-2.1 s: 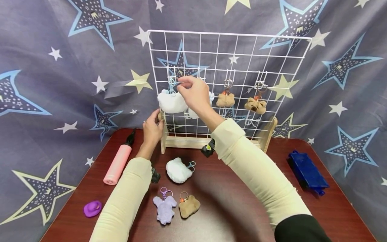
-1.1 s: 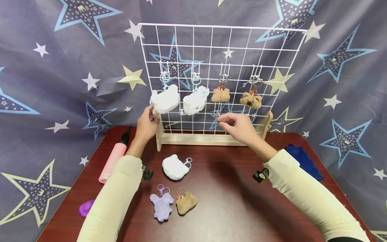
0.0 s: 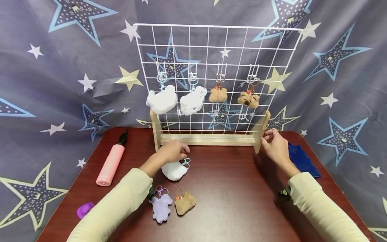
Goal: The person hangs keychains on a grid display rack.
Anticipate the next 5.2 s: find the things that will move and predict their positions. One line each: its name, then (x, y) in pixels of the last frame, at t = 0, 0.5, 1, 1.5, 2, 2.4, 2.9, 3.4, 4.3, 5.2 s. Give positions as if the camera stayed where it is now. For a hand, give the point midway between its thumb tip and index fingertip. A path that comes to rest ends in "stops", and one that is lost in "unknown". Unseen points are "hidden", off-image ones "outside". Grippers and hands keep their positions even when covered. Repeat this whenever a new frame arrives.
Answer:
white plush keychain: (174, 171) (174, 174) (174, 174) (173, 175) (171, 172) (171, 170) (174, 163) (177, 153) (182, 134) (179, 132)
left hand: (183, 153) (185, 166) (183, 169) (180, 165) (179, 157) (175, 154) (174, 144) (174, 135) (174, 117) (174, 115)

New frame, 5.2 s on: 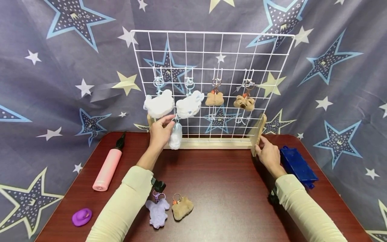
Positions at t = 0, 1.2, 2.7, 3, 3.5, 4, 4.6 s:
purple plush keychain: (158, 212) (158, 212) (157, 211) (158, 211) (161, 202) (166, 190) (182, 174)
left hand: (171, 119) (159, 152) (160, 195) (160, 191) (162, 181) (163, 172) (178, 159)

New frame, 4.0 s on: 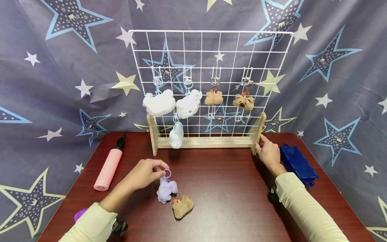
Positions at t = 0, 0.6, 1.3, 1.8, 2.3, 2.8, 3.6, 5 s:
purple plush keychain: (166, 190) (181, 173) (200, 161) (206, 148) (210, 137) (211, 136) (213, 131) (212, 130)
left hand: (163, 172) (178, 158) (196, 144) (202, 132) (207, 120) (207, 119) (203, 120) (183, 166)

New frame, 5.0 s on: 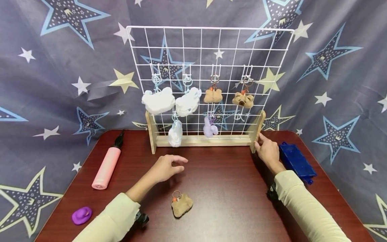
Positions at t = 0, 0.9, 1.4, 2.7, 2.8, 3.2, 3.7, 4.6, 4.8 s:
brown plush keychain: (182, 205) (182, 205) (182, 205) (181, 195) (183, 192) (191, 181) (203, 172) (220, 159) (222, 157)
left hand: (182, 165) (173, 190) (174, 191) (181, 176) (183, 174) (190, 167) (200, 158) (220, 143) (224, 140)

